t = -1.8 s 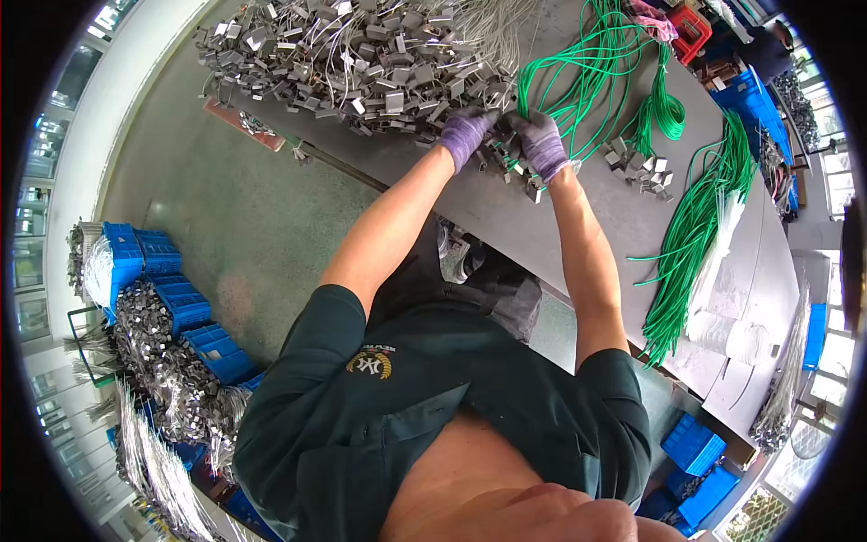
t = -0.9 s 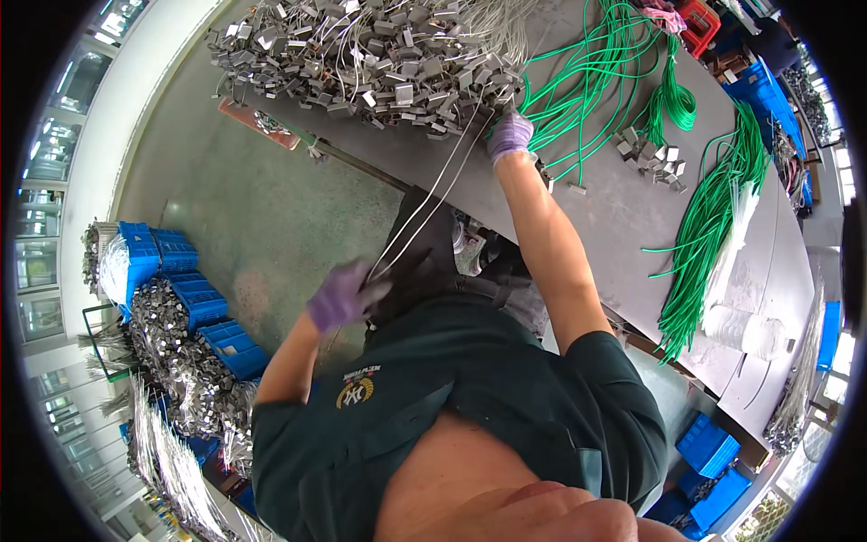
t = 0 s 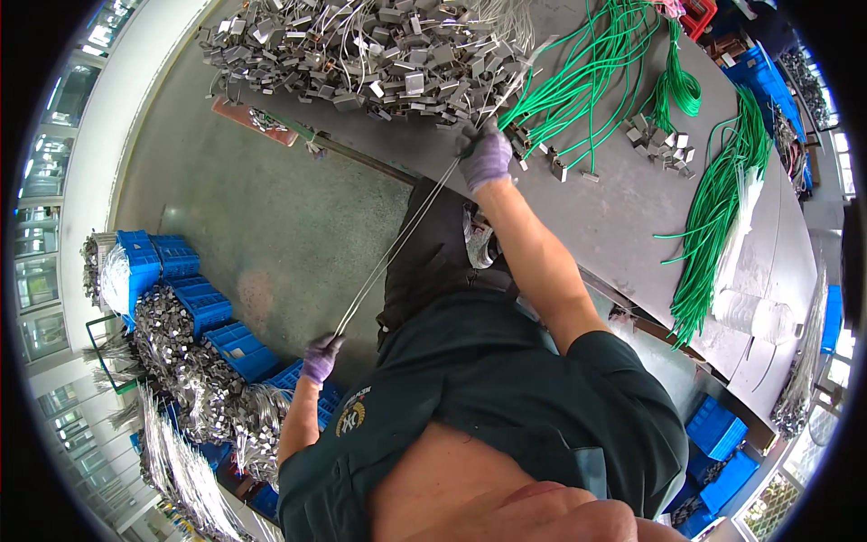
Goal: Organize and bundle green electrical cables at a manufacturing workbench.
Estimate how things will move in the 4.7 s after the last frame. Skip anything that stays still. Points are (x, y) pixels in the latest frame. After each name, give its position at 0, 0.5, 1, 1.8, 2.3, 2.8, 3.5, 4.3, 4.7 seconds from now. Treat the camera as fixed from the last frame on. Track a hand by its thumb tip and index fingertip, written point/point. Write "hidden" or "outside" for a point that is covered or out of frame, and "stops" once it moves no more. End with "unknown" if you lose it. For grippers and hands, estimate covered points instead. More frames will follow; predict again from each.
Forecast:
pair of silver wires with metal ends: (404, 237) (428, 211) (444, 195) (444, 193) (444, 195) (432, 209) (415, 188) (454, 183) (458, 160)
pair of green cable sleeves: (539, 92) (529, 95) (560, 66) (558, 66) (543, 68) (505, 127) (496, 102) (525, 95) (532, 68)
left hand: (342, 339)/(341, 341) (369, 301)/(371, 303) (365, 300)/(367, 304) (364, 301)/(367, 309) (378, 289)/(378, 293) (404, 237)/(405, 247) (390, 238)/(396, 244) (413, 223)/(417, 230) (436, 197)/(440, 205)
right hand: (494, 115)/(479, 123) (489, 116)/(472, 119) (545, 72)/(529, 76) (541, 73)/(520, 76) (521, 85)/(504, 92) (519, 102)/(507, 107) (521, 73)/(517, 87) (535, 84)/(533, 87) (545, 40)/(544, 54)

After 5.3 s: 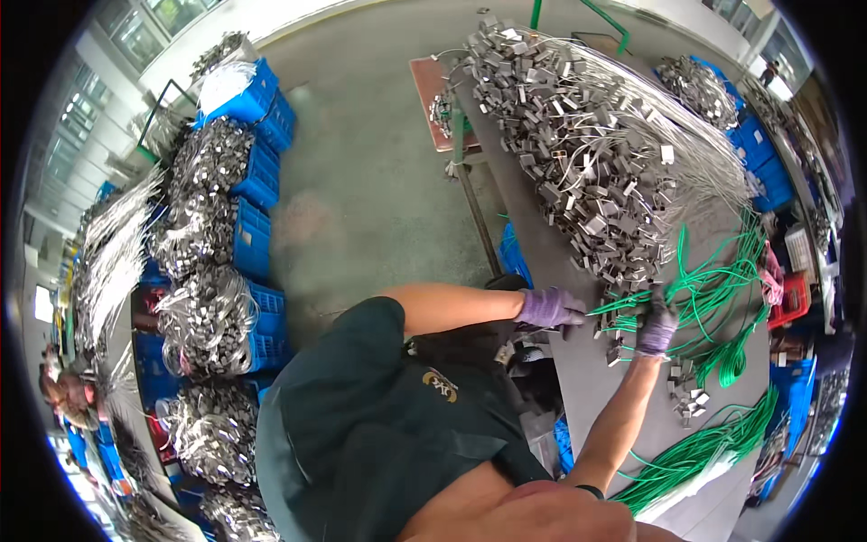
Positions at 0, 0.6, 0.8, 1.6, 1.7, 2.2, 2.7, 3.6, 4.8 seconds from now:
pair of silver wires with metal ends: (583, 314) (584, 313) (584, 300) (588, 306) (584, 302) (577, 306) (599, 303) hidden hidden
pair of green cable sleeves: (637, 299) (642, 304) (639, 299) (648, 304) (644, 300) (636, 305) (649, 309) stops
left hand: (578, 323)/(576, 326) (595, 311)/(593, 316) (596, 295)/(593, 293) (580, 328)/(581, 326) (579, 321)/(576, 323) (587, 308)/(576, 317) (596, 309)/(588, 308) (623, 312)/(618, 311) (621, 333)/(625, 313)
right hand: (659, 287)/(652, 291) (664, 293)/(658, 299) (664, 287)/(657, 295) (674, 293)/(667, 295) (664, 293)/(658, 296) (653, 298)/(648, 308) (666, 308)/(659, 315) (647, 304)/(638, 315) (657, 306)/(646, 310)

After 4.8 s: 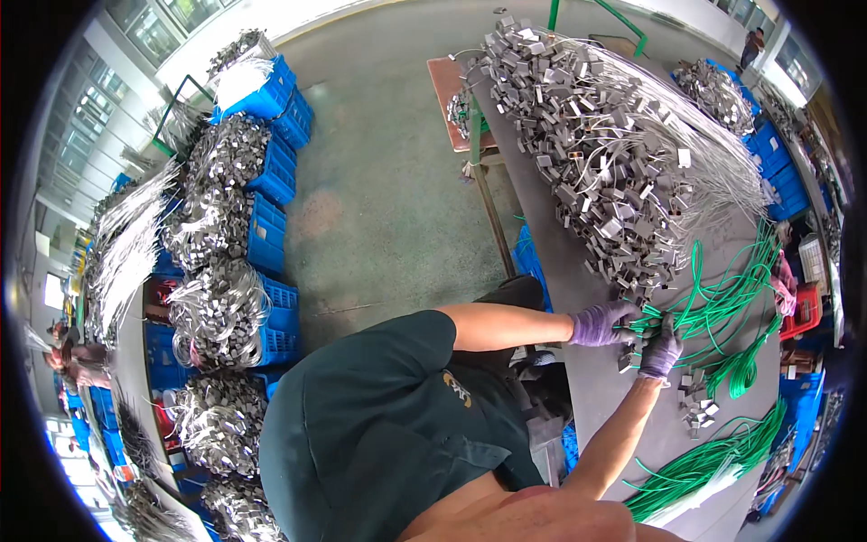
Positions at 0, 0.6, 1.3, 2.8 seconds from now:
pair of green cable sleeves: (667, 314) (686, 335) (777, 359) hidden
left hand: (633, 341)/(638, 321) (630, 339)/(642, 321) (621, 337)/(634, 321) (670, 272)/(672, 266)
right hand: (670, 314)/(660, 318) (682, 351)/(667, 346) (789, 389)/(791, 363) (675, 373)/(663, 365)

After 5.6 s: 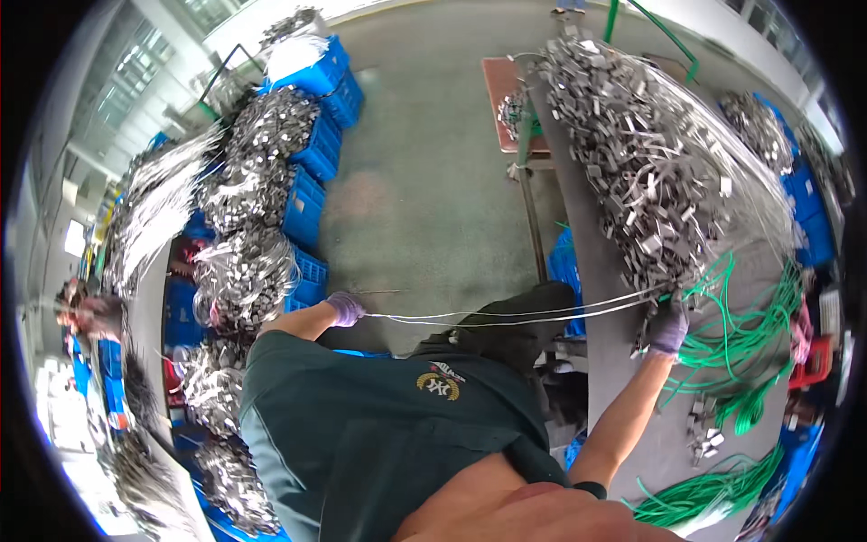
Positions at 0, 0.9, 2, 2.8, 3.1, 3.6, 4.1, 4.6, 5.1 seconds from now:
pair of silver wires with metal ends: (515, 317) (608, 291) (583, 300) (588, 303) (587, 302) (590, 299) (592, 315) (587, 311) (616, 303)
pair of green cable sleeves: (711, 278) (692, 273) (699, 293) (717, 293) (716, 290) (714, 290) (724, 296) (682, 295) (721, 310)
left hand: (354, 317)/(358, 316) (572, 307)/(572, 302) (483, 312)/(480, 315) (482, 305)/(481, 310) (481, 305)/(480, 307) (481, 299)/(480, 297) (509, 312)/(507, 310) (537, 312)/(536, 309) (561, 302)/(558, 306)
right hand: (673, 289)/(668, 281) (656, 283)/(650, 283) (667, 297)/(657, 293) (697, 293)/(688, 288) (695, 292)/(685, 288) (688, 290)/(680, 288) (697, 318)/(694, 310) (648, 310)/(648, 324) (708, 308)/(702, 317)

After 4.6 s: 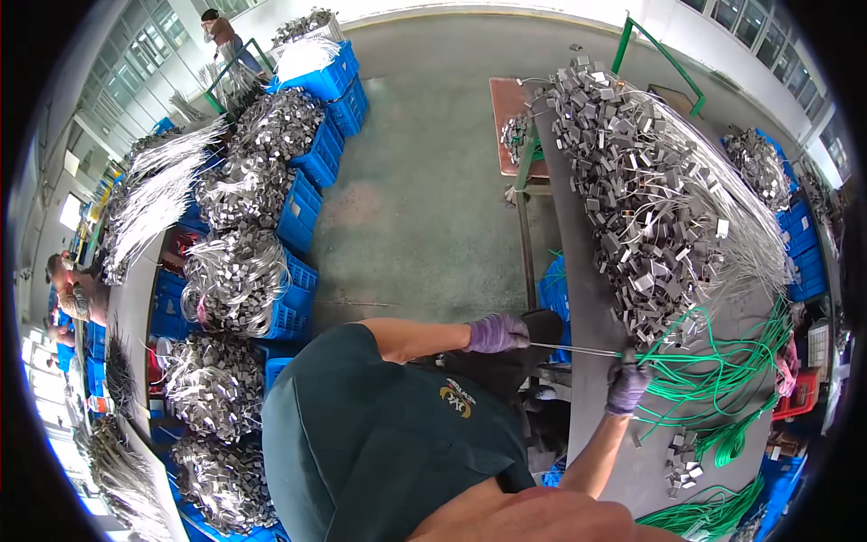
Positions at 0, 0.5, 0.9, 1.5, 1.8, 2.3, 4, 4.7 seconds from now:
pair of silver wires with metal ends: (574, 348) (604, 342) (597, 340) (619, 343) (605, 346) (625, 334) (654, 348) (640, 364)
pair of green cable sleeves: (671, 339) (708, 355) (696, 354) (730, 351) (709, 354) (737, 346) (743, 348) (715, 355)
left hand: (525, 345)/(524, 342) (550, 337)/(547, 341) (551, 337)/(548, 339) (551, 339)/(553, 341) (547, 343)/(550, 338) (564, 328)/(564, 330) (602, 360)/(599, 362) (607, 375)/(604, 374)
right hand: (635, 351)/(633, 364) (695, 352)/(688, 360) (674, 350)/(669, 354) (735, 352)/(729, 346) (701, 347)/(694, 358) (724, 339)/(717, 350) (724, 351)/(720, 344) (696, 361)/(691, 359)

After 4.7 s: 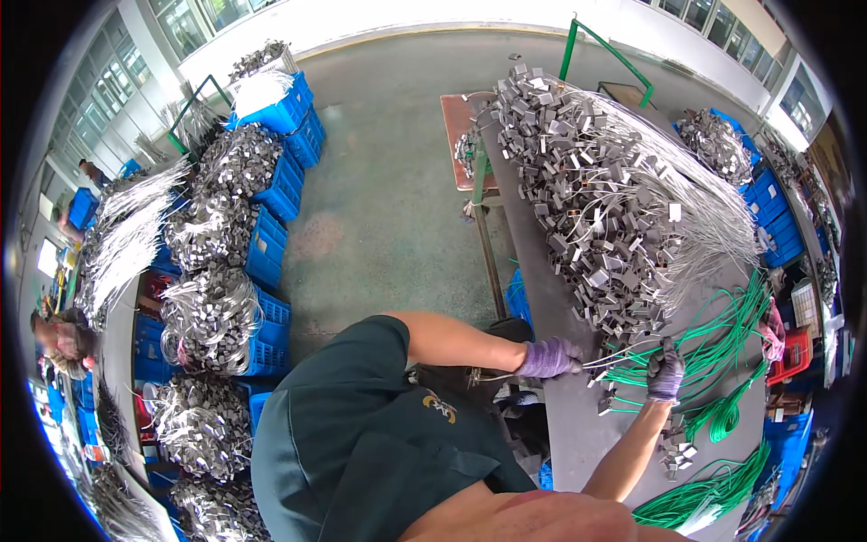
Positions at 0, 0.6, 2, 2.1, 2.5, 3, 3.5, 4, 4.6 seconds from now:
pair of silver wires with metal ends: (612, 356) (602, 351) (654, 278) (668, 310) (587, 321) (538, 315) (498, 318) (529, 331) (529, 342)
pair of green cable sleeves: (691, 336) (693, 335) (708, 312) (686, 323) (635, 343) (609, 345) (581, 348) (573, 346) (568, 345)
left hand: (579, 371)/(576, 370) (549, 365)/(548, 370) (612, 344)/(613, 349) (620, 354)/(619, 359) (541, 349)/(538, 357) (478, 352)/(472, 357) (450, 354)/(458, 349) (486, 357)/(503, 340) (485, 360)/(499, 348)
right hand: (672, 345)/(667, 344) (688, 333)/(682, 335) (835, 229)/(826, 236) unknown

